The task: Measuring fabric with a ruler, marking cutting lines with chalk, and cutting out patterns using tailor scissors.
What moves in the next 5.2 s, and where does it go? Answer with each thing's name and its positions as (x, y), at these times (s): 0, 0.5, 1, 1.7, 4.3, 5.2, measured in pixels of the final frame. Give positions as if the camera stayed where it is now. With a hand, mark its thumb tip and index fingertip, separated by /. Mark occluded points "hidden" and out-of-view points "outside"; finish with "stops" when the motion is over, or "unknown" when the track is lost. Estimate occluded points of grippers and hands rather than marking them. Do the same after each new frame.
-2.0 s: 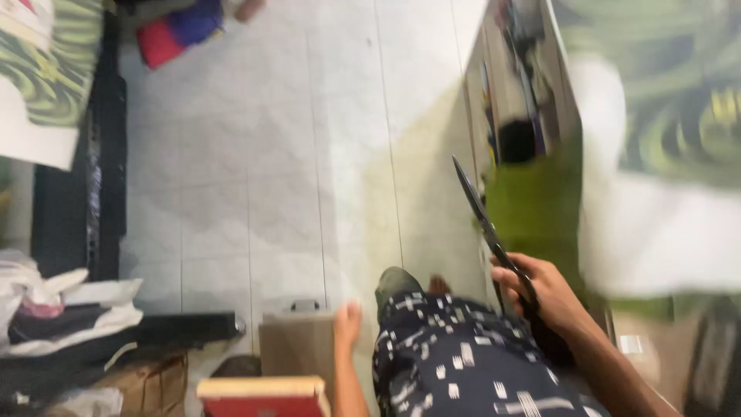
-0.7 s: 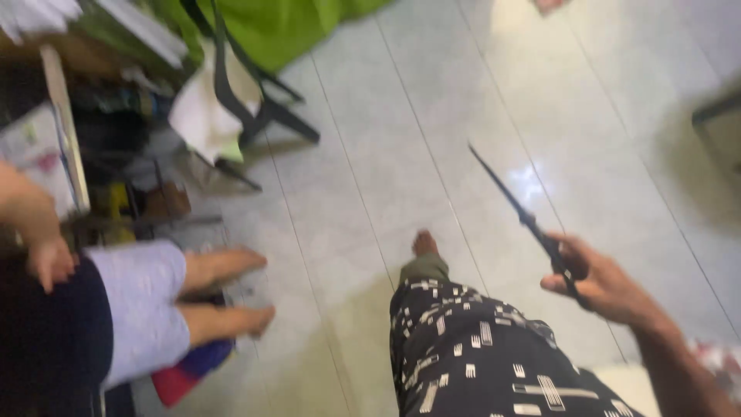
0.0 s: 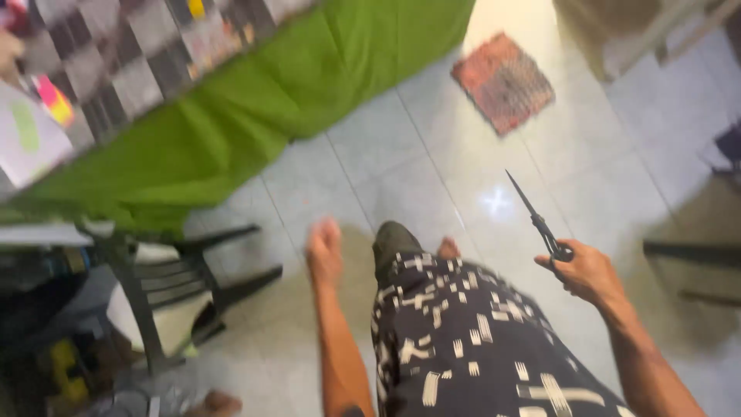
black tailor scissors: (541, 225) outside outside outside hidden outside
long metal ruler: hidden outside outside outside (128, 96) outside
yellow tailor's chalk: (196, 7) (196, 7) (196, 7) (196, 7) (187, 9) outside
left hand: (330, 226)/(334, 231) outside outside outside (157, 6)/(148, 0) outside
right hand: (536, 259)/(550, 249) (473, 15)/(482, 4) outside outside (197, 23)/(196, 28) outside

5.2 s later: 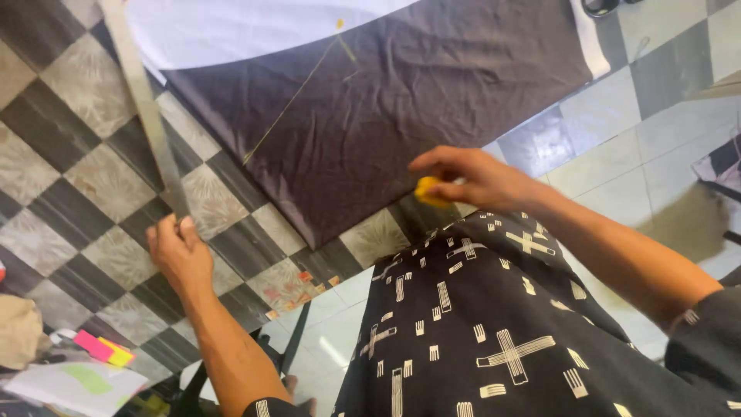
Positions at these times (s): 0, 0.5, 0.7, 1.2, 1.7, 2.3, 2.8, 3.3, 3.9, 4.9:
long metal ruler: (156, 145) (332, 134) (427, 123) (602, 108) (613, 109) (628, 109) (638, 115) (628, 109) (634, 138) (631, 97)
yellow tailor's chalk: (431, 191) (548, 119) (594, 91) (708, 22) hidden hidden (727, 77) (714, 69) (688, 112) (724, 3)
left hand: (184, 221)/(174, 220) (344, 223)/(340, 216) (429, 223)/(425, 217) (567, 192)/(563, 198) (570, 182)/(570, 180) (581, 182)/(578, 181) (589, 183)/(581, 183) (585, 182)/(580, 187) (578, 187)/(575, 189) (604, 164)/(595, 165)

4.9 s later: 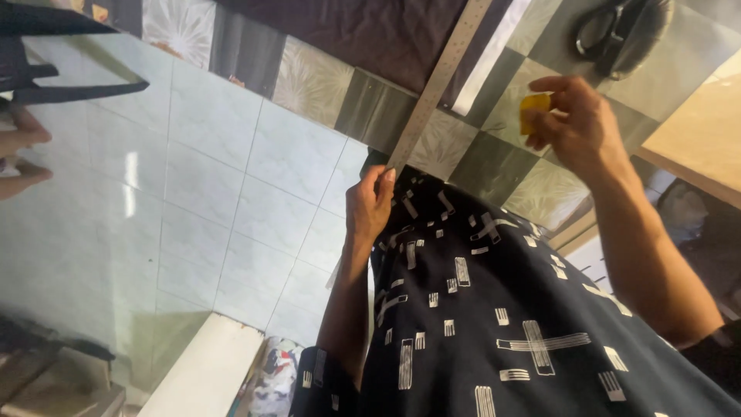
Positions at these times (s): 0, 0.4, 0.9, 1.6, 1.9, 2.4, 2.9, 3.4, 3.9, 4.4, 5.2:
long metal ruler: (427, 102) (428, 104) (430, 104) (430, 106) (430, 107) (432, 107) (435, 107) (437, 105) (439, 106) (443, 93) (421, 159)
yellow tailor's chalk: (534, 114) (545, 111) (542, 111) (541, 108) (538, 107) (523, 100) (518, 97) (515, 98) (517, 70) (442, 119) (445, 140)
left hand: (391, 173)/(391, 175) (393, 176)/(395, 177) (398, 175)/(398, 175) (399, 175)/(400, 175) (399, 174)/(401, 175) (400, 174)/(401, 176) (402, 173)/(402, 175) (406, 170)/(405, 172) (406, 171)/(405, 173) (405, 170)/(406, 173) (383, 135)/(386, 118)
right hand: (535, 112)/(535, 93) (544, 110)/(548, 87) (541, 112)/(545, 88) (540, 110)/(545, 86) (536, 110)/(543, 85) (519, 106)/(528, 82) (515, 104)/(523, 81) (512, 105)/(521, 79) (519, 71)/(528, 70) (451, 124)/(450, 80) (467, 101)/(456, 116)

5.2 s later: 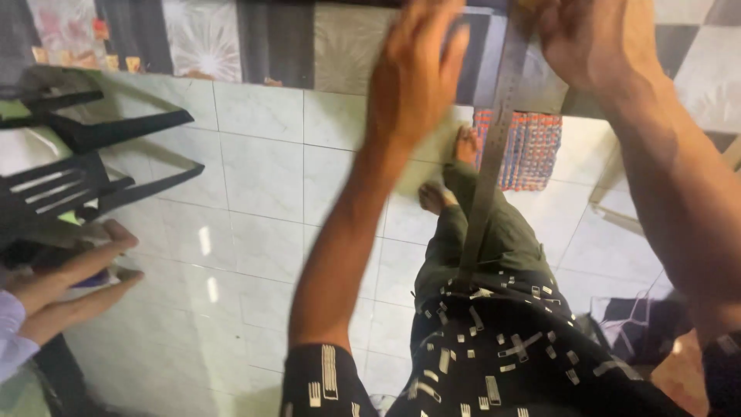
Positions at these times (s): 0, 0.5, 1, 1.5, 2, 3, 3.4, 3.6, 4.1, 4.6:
long metal ruler: (505, 104) (578, 0) (499, 67) (503, 47) (506, 37) (551, 11) (556, 2) outside outside outside
yellow tailor's chalk: (541, 45) (547, 63) (471, 207) (466, 208) (459, 208) (517, 192) (586, 36) (569, 10) outside outside
right hand: outside/(539, 27) (562, 73)/(560, 55) (470, 213)/(470, 212) (464, 214)/(467, 213) (459, 210)/(458, 209) (512, 197)/(513, 192) (585, 38)/(594, 29) (570, 0)/(577, 26) outside (593, 1)/outside

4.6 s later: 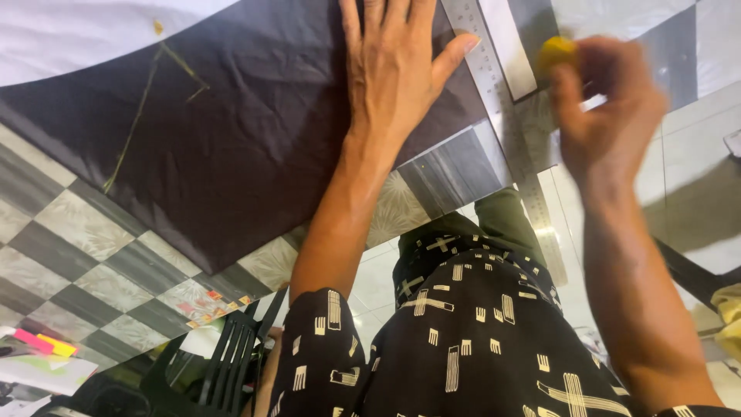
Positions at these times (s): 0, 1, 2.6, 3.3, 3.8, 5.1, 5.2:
black tailor scissors: hidden outside hidden (580, 164) (573, 174) (569, 167) (572, 164)
long metal ruler: (498, 102) (259, 190) outside (76, 216) stops
yellow tailor's chalk: (558, 54) (399, 199) hidden (130, 258) stops
left hand: (474, 40)/outside (357, 233)/(365, 200) (88, 224)/(40, 238) (488, 128)/(486, 96) (489, 126)/(493, 99) stops
right hand: (554, 65)/(569, 55) (377, 273)/(385, 247) unknown

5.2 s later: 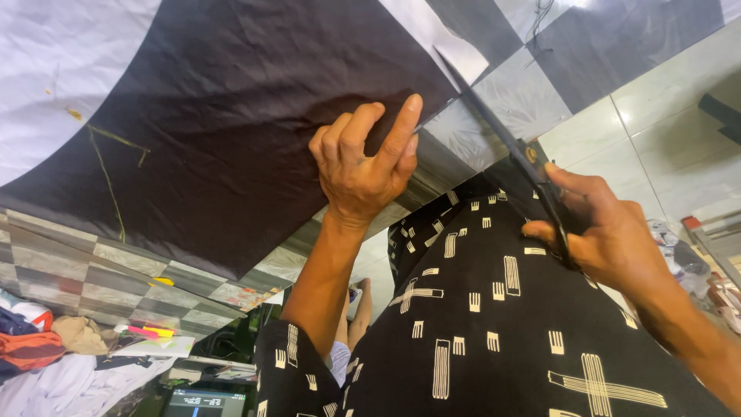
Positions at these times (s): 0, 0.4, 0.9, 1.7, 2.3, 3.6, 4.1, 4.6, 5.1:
black tailor scissors: (526, 156) (547, 172) (506, 133) (485, 113) (499, 124) (425, 31) (520, 82) (514, 184) (516, 165)
left hand: (412, 140)/(414, 103) (411, 140)/(413, 104) (409, 141)/(413, 106) (406, 137)/(415, 105) (396, 136)/(411, 103) (385, 131)/(404, 99) (384, 134)/(402, 102) (399, 135)/(403, 104) (403, 134)/(409, 103)
right hand: (529, 235)/(550, 166) (549, 248)/(570, 175) (508, 213)/(537, 142) (482, 197)/(515, 124) (493, 207)/(528, 129) (424, 130)/(453, 58) (526, 196)/(544, 103) (520, 253)/(536, 185) (516, 234)/(539, 169)

